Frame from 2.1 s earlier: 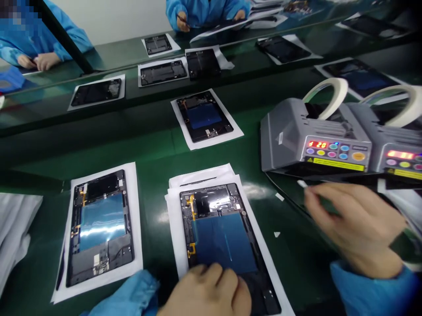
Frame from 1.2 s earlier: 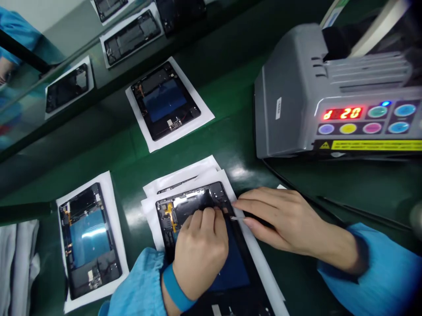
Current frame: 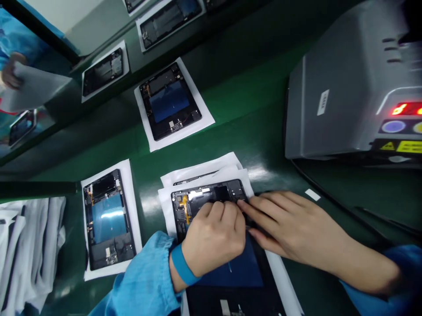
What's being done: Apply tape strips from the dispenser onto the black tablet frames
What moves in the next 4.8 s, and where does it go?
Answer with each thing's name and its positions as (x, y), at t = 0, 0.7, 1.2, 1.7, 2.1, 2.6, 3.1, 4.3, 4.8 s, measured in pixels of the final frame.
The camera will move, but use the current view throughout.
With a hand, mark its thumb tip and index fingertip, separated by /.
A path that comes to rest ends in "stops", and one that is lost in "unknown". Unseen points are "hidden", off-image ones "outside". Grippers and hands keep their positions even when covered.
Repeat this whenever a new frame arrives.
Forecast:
small white tape strip: (248, 230) (245, 204) (240, 200) (238, 199) (234, 199) (238, 201) (238, 201) hidden hidden
small white tape strip: hidden hidden hidden hidden hidden outside hidden (172, 205) (175, 204)
left hand: (236, 217)/(236, 209) (230, 229)/(236, 207) (228, 227)/(235, 204) (228, 228)/(234, 205) (225, 226)/(233, 204) (215, 216)/(233, 201) (176, 227)/(176, 209) (180, 229)/(184, 208) (178, 222)/(177, 205)
right hand: (250, 224)/(239, 203) (250, 204)/(239, 195) (245, 201)/(237, 200) (242, 201)/(236, 199) (240, 208)/(234, 199) outside unknown

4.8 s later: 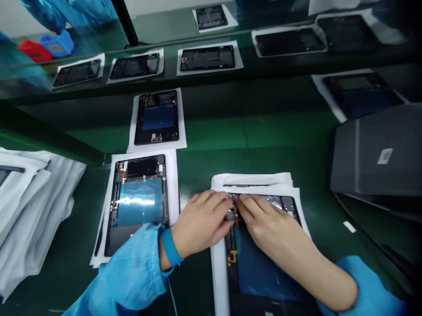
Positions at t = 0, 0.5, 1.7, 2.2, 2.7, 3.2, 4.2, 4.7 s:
black tablet frame on white sheet: (157, 118) (157, 118) hidden hidden (267, 263) stops
small white tape strip: hidden hidden outside outside (377, 223) (235, 201) (229, 201) (242, 203)
left hand: (231, 219)/(230, 202) (227, 198)/(220, 201) unknown
right hand: (252, 214)/(235, 201) (296, 255)/(288, 230) (352, 240)/(356, 229) outside unknown

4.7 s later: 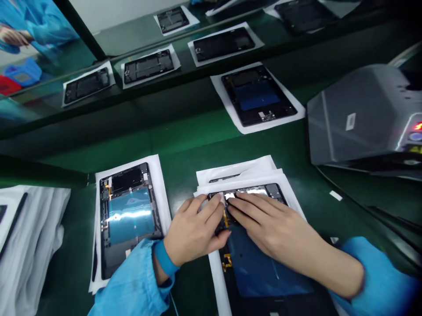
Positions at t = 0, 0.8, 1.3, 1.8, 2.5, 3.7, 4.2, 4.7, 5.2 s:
small white tape strip: hidden hidden outside (324, 194) (309, 223) (322, 221) (310, 225) (312, 222) (307, 218)
left hand: (229, 227)/(225, 204) (227, 215)/(237, 196) (227, 214)/(239, 194) (264, 221)/(259, 207) (300, 214)/(292, 210) (308, 214)/(301, 211) (299, 212)/(297, 215) (298, 212)/(298, 217) (293, 210)/(290, 218)
right hand: (251, 221)/(233, 208) (416, 175)/outside (421, 165)/outside (347, 199)/(342, 199) (319, 218)/(303, 214) (334, 217)/(310, 209) (315, 219)/(290, 203) (320, 217)/(299, 208) (315, 213)/(295, 206)

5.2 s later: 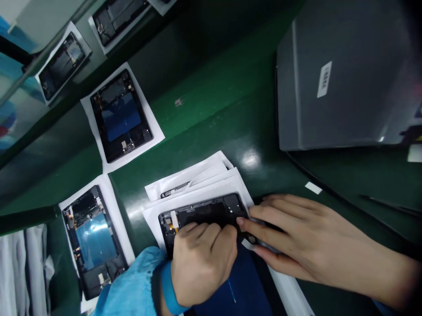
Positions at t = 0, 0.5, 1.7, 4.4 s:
small white tape strip: (248, 244) (247, 249) (235, 222) hidden
small white tape strip: (415, 154) (415, 154) (415, 154) (383, 183)
left hand: (234, 233)/(235, 240) (228, 230)/(230, 230) (227, 247)/(231, 225) unknown
right hand: (255, 238)/(240, 224) (254, 245)/(236, 225) (243, 225)/(239, 224) (391, 219)/(374, 207)

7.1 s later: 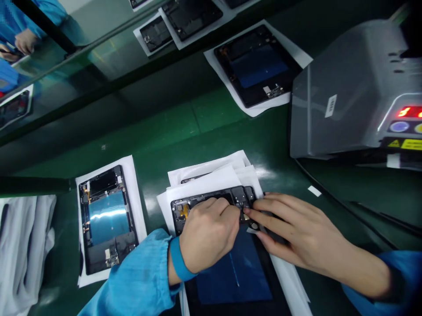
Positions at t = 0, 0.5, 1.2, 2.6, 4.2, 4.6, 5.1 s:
small white tape strip: (252, 231) (244, 237) (238, 210) (244, 211) (238, 216) hidden hidden
small white tape strip: hidden hidden hidden outside hidden (170, 215) (170, 215)
left hand: (237, 214)/(235, 221) (236, 218)/(232, 224) (234, 214)/(232, 223) (232, 212)/(232, 220) (180, 246)/(179, 230) (187, 246)/(187, 219) (187, 244)/(187, 218)
right hand: (259, 227)/(246, 214) (256, 230)/(246, 219) (250, 208)/(244, 205) (255, 227)/(241, 209) unknown

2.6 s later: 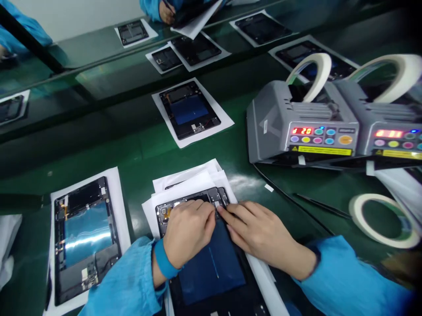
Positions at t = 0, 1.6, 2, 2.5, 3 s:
small white tape strip: (370, 167) hidden (157, 216) stops
left hand: (210, 210)/(211, 218) (165, 246)/(165, 231) (173, 247)/(172, 222) stops

